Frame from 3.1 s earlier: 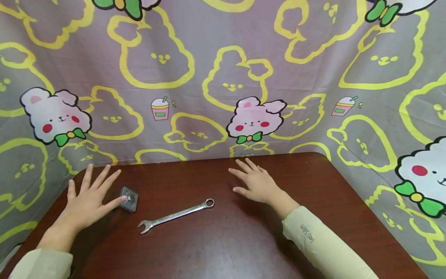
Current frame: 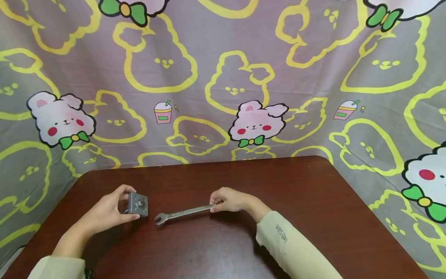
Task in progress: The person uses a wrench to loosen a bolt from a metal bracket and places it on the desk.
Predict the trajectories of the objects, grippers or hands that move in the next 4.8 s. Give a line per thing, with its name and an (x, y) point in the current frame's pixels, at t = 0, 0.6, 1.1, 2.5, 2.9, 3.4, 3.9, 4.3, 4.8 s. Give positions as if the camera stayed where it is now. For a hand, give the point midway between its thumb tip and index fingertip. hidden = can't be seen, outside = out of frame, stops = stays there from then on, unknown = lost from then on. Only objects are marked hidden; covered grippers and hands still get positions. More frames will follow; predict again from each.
silver combination wrench: (190, 212) (211, 195) (222, 194) (233, 196) (236, 197) (239, 198) (237, 198) (236, 201) (241, 187)
gray square metal bracket with bolt: (138, 205) (152, 196) (174, 195) (196, 194) (201, 199) (212, 215) (216, 231) (216, 237) (212, 222)
left hand: (137, 206) (149, 198) (172, 197) (193, 197) (198, 201) (210, 217) (214, 233) (215, 239) (211, 224)
right hand: (212, 211) (233, 201) (245, 203) (253, 202) (250, 202) (249, 194) (243, 188) (242, 186) (251, 177)

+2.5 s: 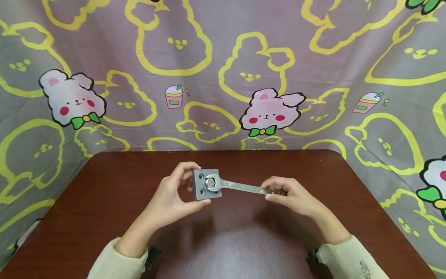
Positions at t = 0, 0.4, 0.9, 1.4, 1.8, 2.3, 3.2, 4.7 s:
silver combination wrench: (244, 188) (247, 189) (249, 190) (247, 190) (247, 193) (252, 180) (256, 188) (248, 182)
gray square metal bracket with bolt: (207, 184) (212, 189) (223, 206) (226, 222) (226, 228) (223, 213) (216, 178) (220, 184)
left hand: (204, 187) (209, 191) (220, 208) (224, 223) (225, 229) (221, 214) (213, 182) (215, 186)
right hand: (264, 195) (260, 195) (259, 186) (253, 180) (254, 178) (263, 169) (271, 195) (258, 184)

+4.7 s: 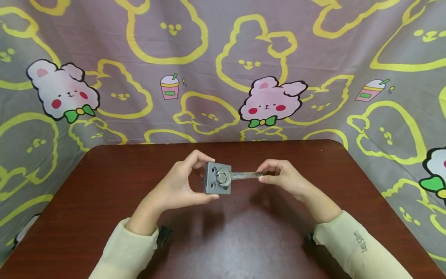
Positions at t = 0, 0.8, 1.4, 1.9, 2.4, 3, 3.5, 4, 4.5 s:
silver combination wrench: (248, 175) (245, 180) (245, 180) (258, 166) (256, 166) (247, 166) (245, 166) (247, 168) (249, 174)
gray square metal bracket with bolt: (219, 178) (220, 205) (220, 211) (219, 188) (214, 160) (210, 154) (214, 157) (219, 167) (223, 188)
left hand: (214, 181) (219, 207) (220, 211) (217, 191) (211, 164) (208, 157) (211, 160) (215, 171) (221, 191)
right hand: (258, 177) (254, 170) (255, 165) (274, 159) (269, 171) (259, 176) (257, 176) (258, 172) (261, 170)

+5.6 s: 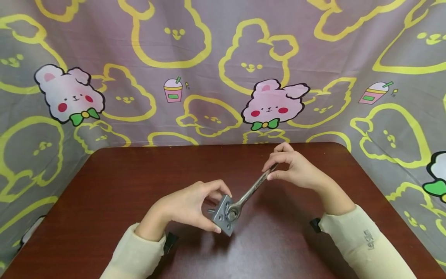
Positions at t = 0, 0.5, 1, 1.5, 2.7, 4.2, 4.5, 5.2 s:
silver combination wrench: (254, 188) (264, 174) (264, 175) (255, 174) (251, 177) (251, 181) (254, 176) (263, 166)
gray square metal bracket with bolt: (226, 215) (225, 194) (222, 177) (215, 168) (222, 182) (227, 213) (227, 206) (224, 178)
left hand: (224, 216) (222, 196) (219, 181) (211, 171) (218, 185) (225, 214) (225, 207) (220, 181)
right hand: (267, 175) (281, 169) (279, 177) (268, 180) (266, 177) (261, 169) (265, 165) (279, 168)

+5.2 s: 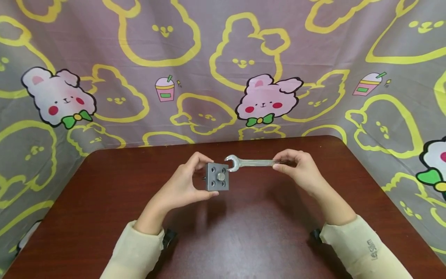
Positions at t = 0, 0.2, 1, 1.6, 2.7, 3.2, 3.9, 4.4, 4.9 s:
silver combination wrench: (258, 163) (253, 165) (239, 167) (239, 167) (242, 170) (242, 171) (256, 159) (250, 169) (240, 167)
gray square metal bracket with bolt: (217, 177) (211, 166) (205, 156) (207, 167) (215, 195) (217, 198) (212, 180) (209, 164) (202, 154)
left hand: (214, 180) (208, 170) (202, 161) (203, 171) (212, 196) (213, 199) (207, 183) (205, 167) (199, 159)
right hand: (273, 164) (267, 170) (252, 176) (253, 170) (254, 160) (254, 161) (272, 158) (264, 174) (251, 177)

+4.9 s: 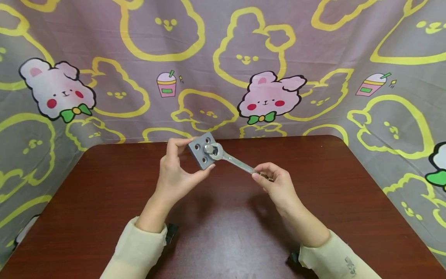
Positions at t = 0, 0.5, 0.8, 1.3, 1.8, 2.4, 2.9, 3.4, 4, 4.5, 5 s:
silver combination wrench: (242, 165) (244, 163) (246, 165) (248, 169) (256, 155) (245, 163) (242, 164) (242, 165) (242, 166) (244, 173) (246, 169)
gray square metal bracket with bolt: (204, 150) (209, 163) (216, 177) (220, 195) (216, 171) (208, 156) (208, 155) (210, 156) (212, 173) (217, 193) (223, 202)
left hand: (201, 155) (204, 167) (211, 180) (216, 196) (212, 175) (205, 159) (204, 158) (205, 160) (208, 176) (215, 195) (220, 203)
right hand: (253, 175) (258, 166) (264, 162) (263, 158) (271, 155) (260, 172) (258, 171) (256, 171) (258, 163) (258, 163) (256, 157)

